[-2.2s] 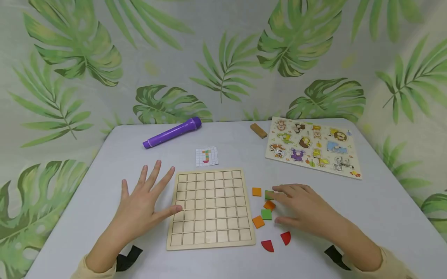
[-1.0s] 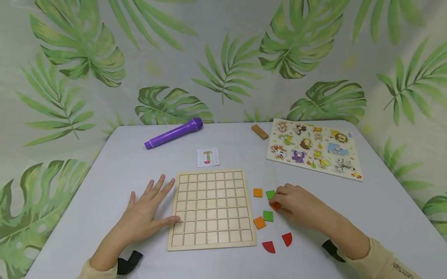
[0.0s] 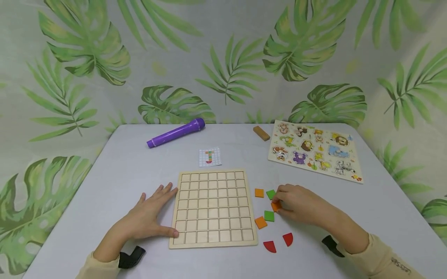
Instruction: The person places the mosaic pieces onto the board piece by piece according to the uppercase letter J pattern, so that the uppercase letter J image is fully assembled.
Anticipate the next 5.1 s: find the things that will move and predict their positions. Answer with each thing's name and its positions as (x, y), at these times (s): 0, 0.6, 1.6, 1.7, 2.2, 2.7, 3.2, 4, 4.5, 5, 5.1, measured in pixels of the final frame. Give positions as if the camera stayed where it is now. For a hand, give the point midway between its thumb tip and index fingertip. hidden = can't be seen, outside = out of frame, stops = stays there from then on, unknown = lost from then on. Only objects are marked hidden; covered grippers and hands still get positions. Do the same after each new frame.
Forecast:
orange square tile: (276, 207) (266, 200) (225, 185) (221, 184) (207, 184) stops
right hand: (278, 208) (268, 201) (227, 185) (223, 184) (209, 184) (205, 185) (205, 185) (209, 183) (232, 178) (261, 188) (265, 190)

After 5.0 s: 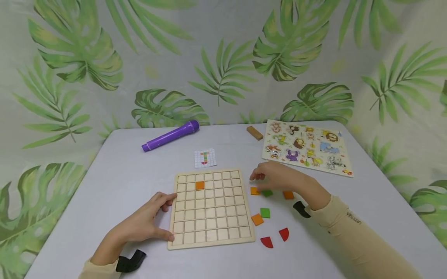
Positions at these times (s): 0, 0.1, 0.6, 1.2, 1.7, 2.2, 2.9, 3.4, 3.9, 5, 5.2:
green square tile: (267, 193) (267, 193) (267, 193) (267, 192) (267, 191) (267, 191) (252, 178) (231, 175) (217, 178) (209, 184) (209, 184)
right hand: (256, 185) (260, 188) (270, 191) (272, 192) (272, 191) (272, 192) (258, 179) (237, 176) (223, 178) (215, 184) (215, 184)

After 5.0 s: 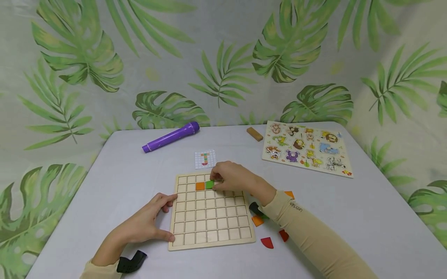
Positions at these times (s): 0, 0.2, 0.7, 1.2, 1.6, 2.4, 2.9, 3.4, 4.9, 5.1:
orange square tile: (255, 192) (255, 192) (255, 192) (255, 192) (255, 192) (255, 192) (255, 191) (255, 190) (222, 183) (220, 183)
right hand: (216, 185) (216, 185) (217, 183) (226, 180) (236, 178) (254, 184) (257, 191) (258, 191) (224, 183) (223, 184)

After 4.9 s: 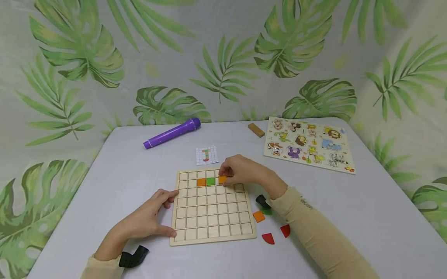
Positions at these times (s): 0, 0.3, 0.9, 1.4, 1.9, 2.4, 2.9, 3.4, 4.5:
right hand: (225, 180) (224, 180) (222, 181) (222, 181) (222, 181) (228, 180) (249, 184) (277, 190) (289, 193)

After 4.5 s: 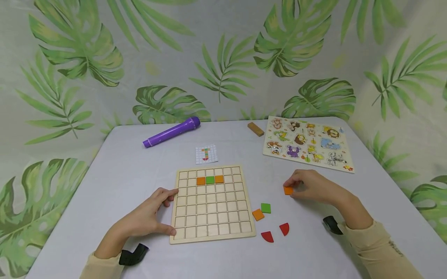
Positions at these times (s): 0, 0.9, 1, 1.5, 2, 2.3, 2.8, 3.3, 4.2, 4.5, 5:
orange square tile: (288, 191) (253, 181) (247, 181) (223, 181) (214, 186) (211, 187) stops
right hand: (288, 192) (255, 182) (249, 181) (226, 182) (216, 187) (214, 188) (212, 190) (212, 190) (222, 185) (235, 185) (257, 198)

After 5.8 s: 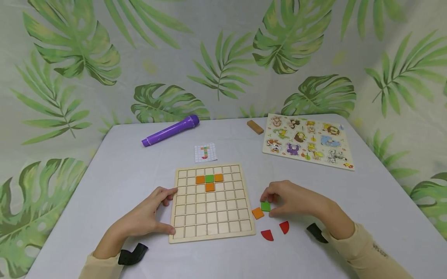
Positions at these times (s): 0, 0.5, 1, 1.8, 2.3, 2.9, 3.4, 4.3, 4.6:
green square tile: (265, 206) (266, 206) (257, 198) (229, 195) (214, 196) (211, 196) stops
right hand: (268, 209) (269, 207) (262, 199) (233, 195) (219, 195) (215, 197) (214, 197) (244, 201) (258, 206)

